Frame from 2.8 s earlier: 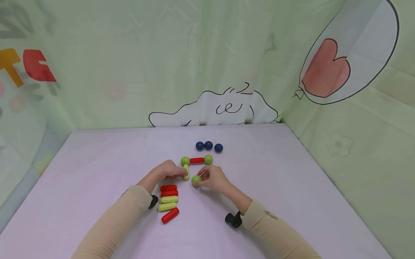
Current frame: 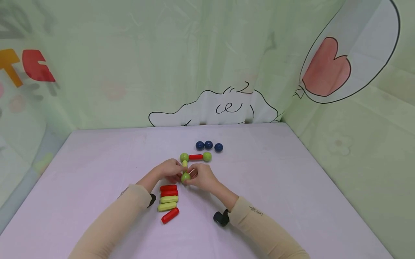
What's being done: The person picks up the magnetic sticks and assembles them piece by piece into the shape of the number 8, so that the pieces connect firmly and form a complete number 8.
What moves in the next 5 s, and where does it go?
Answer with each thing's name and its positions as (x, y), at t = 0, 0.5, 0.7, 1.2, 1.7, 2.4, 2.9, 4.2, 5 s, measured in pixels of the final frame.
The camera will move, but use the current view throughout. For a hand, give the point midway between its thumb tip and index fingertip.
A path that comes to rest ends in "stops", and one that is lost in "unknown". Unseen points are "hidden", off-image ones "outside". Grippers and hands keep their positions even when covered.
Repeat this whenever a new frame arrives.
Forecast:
red magnetic stick: (169, 188) (169, 188) (169, 188) (169, 188) (169, 188) (167, 188) (167, 188) (187, 188) (198, 180)
right hand: (195, 178) (196, 178) (197, 178) (195, 180) (185, 185) (182, 186) (181, 189) (201, 188) (211, 179)

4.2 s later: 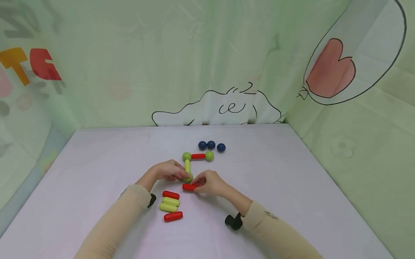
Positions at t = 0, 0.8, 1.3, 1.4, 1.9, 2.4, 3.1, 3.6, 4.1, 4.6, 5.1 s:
red magnetic stick: (189, 187) (201, 179) stops
right hand: (203, 187) (214, 179) (212, 176) (212, 176) (213, 176) (212, 176) (213, 176) (215, 175) (207, 181) (194, 187) (185, 191)

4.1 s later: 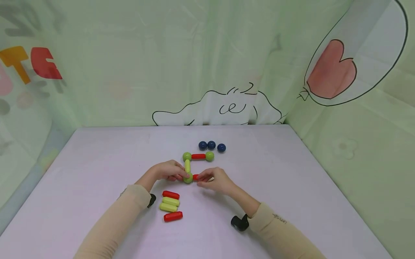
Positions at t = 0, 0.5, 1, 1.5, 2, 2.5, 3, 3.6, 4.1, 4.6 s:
red magnetic stick: (171, 195) (171, 195) (171, 195) (170, 195) (171, 195) (179, 192) (191, 186) (204, 178) (211, 172) (214, 168)
right hand: (207, 182) (194, 187) (185, 191) (184, 194) (185, 196) (193, 193) (205, 187) (216, 179) (224, 173) (227, 170)

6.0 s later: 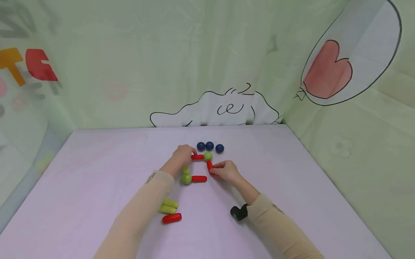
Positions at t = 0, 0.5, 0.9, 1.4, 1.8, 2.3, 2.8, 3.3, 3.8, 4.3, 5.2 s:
dark blue magnetic ball: (220, 149) (220, 149) (220, 149) (220, 149) (220, 149) (220, 149) (220, 149) (220, 149) (219, 149) (220, 149) (219, 157)
left hand: (203, 157) (202, 157) (202, 157) (202, 157) (201, 155) (201, 161) (204, 176) stops
right hand: (221, 168) (221, 167) (220, 167) (220, 167) (220, 166) (223, 165) (228, 158) (232, 153) (232, 149) (230, 148) (230, 157)

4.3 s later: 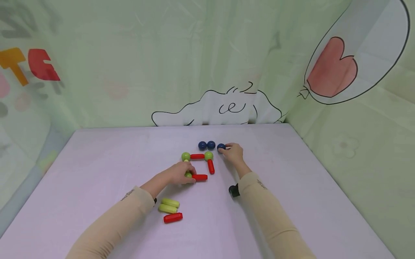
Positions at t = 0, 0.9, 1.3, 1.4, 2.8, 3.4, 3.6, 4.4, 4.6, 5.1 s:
dark blue magnetic ball: (221, 148) (221, 157) (219, 163) (219, 165) (212, 176) stops
right hand: (232, 147) (232, 157) (230, 163) (230, 165) (223, 176) (225, 171) (224, 169) stops

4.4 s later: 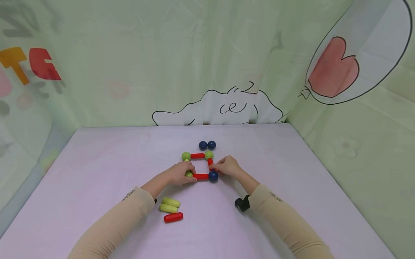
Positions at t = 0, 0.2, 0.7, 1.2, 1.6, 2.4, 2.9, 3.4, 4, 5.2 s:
yellow magnetic stick: (171, 202) (171, 202) (171, 202) (171, 202) (171, 202) (171, 202) (171, 202) (173, 202) (176, 199) (186, 192)
left hand: (205, 179) (205, 179) (205, 179) (203, 177) (202, 176) (194, 174) (184, 196) (183, 201) (187, 200) (197, 192)
right hand: (223, 168) (223, 167) (222, 168) (221, 167) (221, 165) (217, 172) (216, 173) stops

